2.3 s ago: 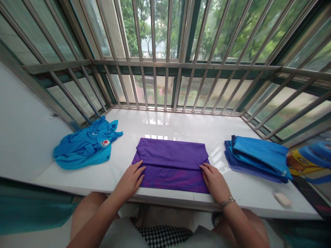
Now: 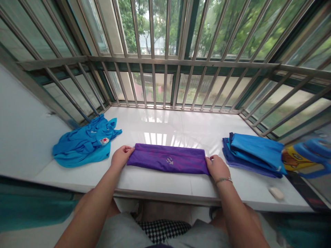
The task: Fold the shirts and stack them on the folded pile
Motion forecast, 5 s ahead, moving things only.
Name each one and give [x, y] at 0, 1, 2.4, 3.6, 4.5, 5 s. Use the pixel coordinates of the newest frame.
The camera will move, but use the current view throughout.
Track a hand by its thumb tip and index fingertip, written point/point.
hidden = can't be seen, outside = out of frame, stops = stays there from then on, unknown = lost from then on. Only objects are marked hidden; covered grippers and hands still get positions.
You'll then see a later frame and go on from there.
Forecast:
purple shirt: [169, 159] [182, 167] [162, 166] [163, 172] [260, 149] [260, 149]
left hand: [135, 148]/[132, 150] [148, 167]/[151, 163] [145, 158]/[143, 161] [141, 156]/[141, 162] [142, 156]/[142, 163] [123, 151]/[124, 150]
right hand: [207, 157]/[210, 161] [218, 163]/[222, 162] [142, 171]/[145, 163] [168, 167]/[171, 168] [226, 145]/[227, 143] [194, 175]/[194, 167]

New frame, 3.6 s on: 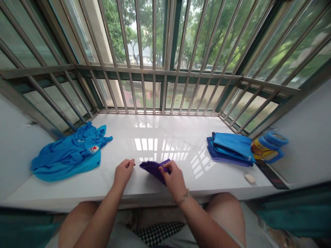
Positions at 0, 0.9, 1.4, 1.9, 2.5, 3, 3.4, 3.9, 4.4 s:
purple shirt: [156, 169] [233, 143] stops
blue T-shirt with white logos: [72, 150] [72, 150] [72, 150] [83, 149] [125, 165] [147, 164] [168, 167] [168, 174] [149, 182]
turquoise shirt with green print: [80, 167] [80, 167] [80, 167] [104, 166] [84, 172] [71, 167] [59, 163] stops
left hand: [134, 160]/[134, 166] [135, 160]/[135, 168] [115, 158]/[115, 156] [119, 171]/[123, 167] [162, 207]/[164, 188] unknown
right hand: [161, 167]/[164, 168] [209, 142]/[210, 141] [184, 172]/[184, 166] [185, 171]/[184, 166] [151, 169]/[148, 170] [204, 155]/[204, 154] [205, 167]/[206, 165] [167, 204]/[170, 207] [176, 176]/[176, 175]

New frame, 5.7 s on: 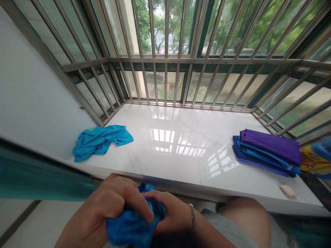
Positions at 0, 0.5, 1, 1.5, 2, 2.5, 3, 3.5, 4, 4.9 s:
blue T-shirt with white logos: [136, 222] [137, 186] [174, 183] [170, 145] [170, 149] [175, 162] [175, 156] [178, 159] [175, 160] [173, 158]

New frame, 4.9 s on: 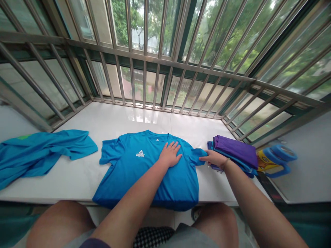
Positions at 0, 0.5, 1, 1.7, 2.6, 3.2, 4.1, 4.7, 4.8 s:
left hand: [182, 155]/[181, 146] [183, 155]/[180, 145] [183, 155]/[181, 146] [178, 151]/[176, 146] [173, 149]/[175, 150] [180, 141]/[181, 138] [182, 139]/[180, 134] [185, 140]/[186, 135] [185, 141]/[186, 137]
right hand: [198, 159]/[202, 156] [196, 150]/[201, 155] [198, 149]/[199, 151] [191, 170]/[189, 167] [195, 176]/[188, 169] [188, 179]/[185, 178] [188, 179]/[187, 177] [189, 177]/[187, 175] [189, 176]/[187, 175]

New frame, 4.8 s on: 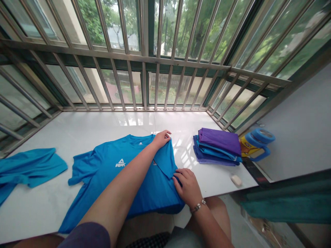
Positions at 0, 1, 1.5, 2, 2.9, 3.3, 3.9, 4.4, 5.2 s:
blue T-shirt with white logos: [127, 176] [129, 178] [129, 179] [132, 179] [138, 182] [140, 181] [138, 180] stops
left hand: [169, 139]/[171, 134] [164, 151]/[161, 149] [164, 148]/[163, 146] [142, 168]/[144, 169] [102, 194]/[105, 180] [107, 188]/[109, 183] [78, 180]/[82, 175] [80, 187]/[88, 176] [106, 157]/[113, 152]
right hand: [174, 178]/[172, 176] [180, 172]/[179, 172] [182, 174]/[178, 172] [182, 174]/[178, 173] [127, 178]/[132, 170] [130, 156]/[136, 152] [113, 140]/[114, 140] [109, 152]/[109, 149] [150, 175]/[150, 168]

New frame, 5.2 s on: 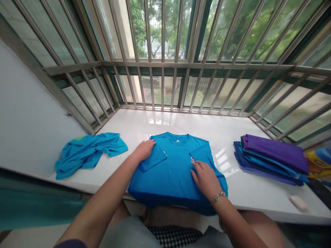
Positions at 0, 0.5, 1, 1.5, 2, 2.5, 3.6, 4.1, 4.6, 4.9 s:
blue T-shirt with white logos: [177, 171] [178, 170] [176, 170] [176, 170] [177, 169] [179, 181] [177, 177] [178, 171] stops
left hand: [153, 147]/[157, 144] [154, 145]/[154, 139] [154, 144]/[152, 137] [152, 138]/[151, 136] [157, 135]/[151, 135] [138, 178]/[138, 177] [154, 148]/[150, 148] [157, 133]/[154, 131] [155, 135]/[155, 131] [157, 136]/[155, 134]
right hand: [192, 169]/[190, 164] [166, 151]/[167, 151] [165, 153]/[167, 153] [203, 140]/[204, 140] [207, 140]/[207, 141] [227, 193]/[225, 191] [208, 156]/[210, 158] [206, 141]/[209, 141] [211, 141]/[212, 140] [205, 141]/[204, 140]

